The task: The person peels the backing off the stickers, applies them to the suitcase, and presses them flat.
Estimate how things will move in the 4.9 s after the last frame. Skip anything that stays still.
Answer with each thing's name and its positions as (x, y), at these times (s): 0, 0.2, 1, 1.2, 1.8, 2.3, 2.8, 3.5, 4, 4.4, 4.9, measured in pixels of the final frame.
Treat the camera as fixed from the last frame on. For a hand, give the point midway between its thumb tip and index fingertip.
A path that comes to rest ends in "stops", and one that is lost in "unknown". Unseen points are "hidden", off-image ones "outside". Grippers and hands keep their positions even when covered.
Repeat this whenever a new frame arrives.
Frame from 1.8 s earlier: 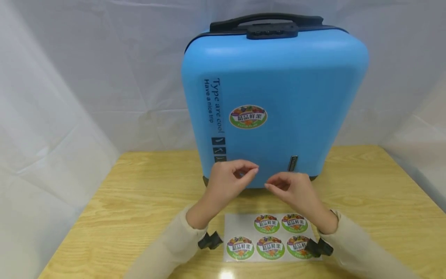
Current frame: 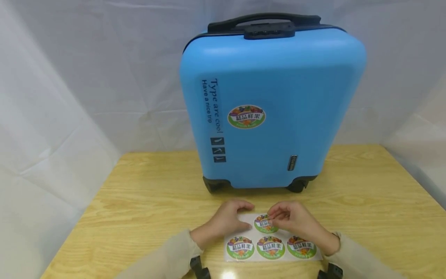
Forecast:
white sticker sheet: (270, 237) (270, 237) (270, 237) (271, 238) (277, 236) (279, 234) (278, 239) (270, 236) (266, 233) (265, 231) (263, 230)
oval fruit sticker: (266, 224) (266, 224) (267, 224) (268, 225) (272, 220) (274, 217) (273, 221) (266, 222) (267, 220) stops
left hand: (247, 214) (247, 215) (246, 219) (247, 219) (253, 220) (254, 220) (253, 222) (245, 217) (243, 215) (240, 214) (238, 213)
right hand: (261, 216) (260, 218) (259, 222) (258, 221) (257, 224) (256, 223) (257, 227) (260, 224) (264, 222) (266, 220) (271, 220)

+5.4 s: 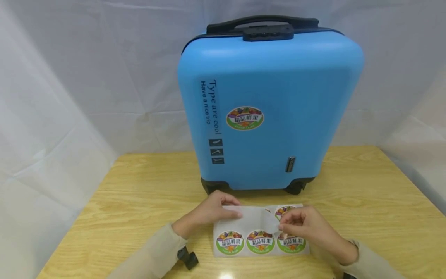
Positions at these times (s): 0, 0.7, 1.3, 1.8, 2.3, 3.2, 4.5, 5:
white sticker sheet: (260, 230) (263, 230) (262, 230) (262, 230) (264, 239) stops
oval fruit sticker: (270, 221) (278, 219) (280, 219) (281, 214) (273, 216) (267, 205) (261, 204) (263, 201)
left hand: (236, 210) (238, 211) (237, 213) (236, 213) (237, 209) (243, 203) (255, 204) (258, 205)
right hand: (272, 224) (281, 218) (283, 216) (284, 214) (277, 217) (269, 208) (260, 210) (259, 211)

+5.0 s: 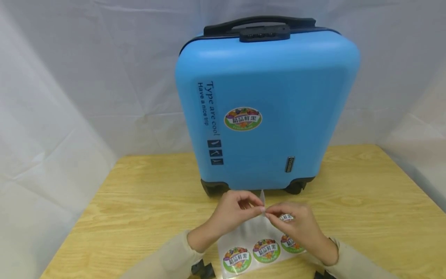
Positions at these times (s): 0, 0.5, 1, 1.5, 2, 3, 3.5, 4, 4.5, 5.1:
oval fruit sticker: (263, 201) (267, 203) (271, 208) (265, 205) (264, 204) (264, 200) (264, 197) (261, 191) (258, 181) (251, 172)
left hand: (258, 205) (258, 206) (256, 205) (248, 200) (245, 199) (243, 196) (243, 193) (240, 189) (236, 180) (230, 172)
right hand: (259, 212) (258, 213) (258, 213) (269, 204) (270, 203) (271, 201) (272, 198) (269, 191) (265, 181) (260, 171)

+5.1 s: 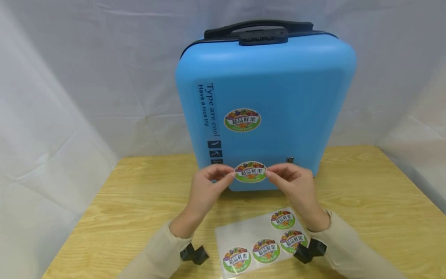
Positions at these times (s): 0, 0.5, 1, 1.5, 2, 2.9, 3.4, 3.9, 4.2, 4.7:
oval fruit sticker: (251, 172) (247, 165) (244, 156) (242, 151) (243, 148) stops
left hand: (230, 172) (225, 165) (223, 157) (221, 153) (221, 150) (222, 149) stops
right hand: (259, 171) (255, 165) (253, 158) (251, 152) (251, 149) (251, 149) stops

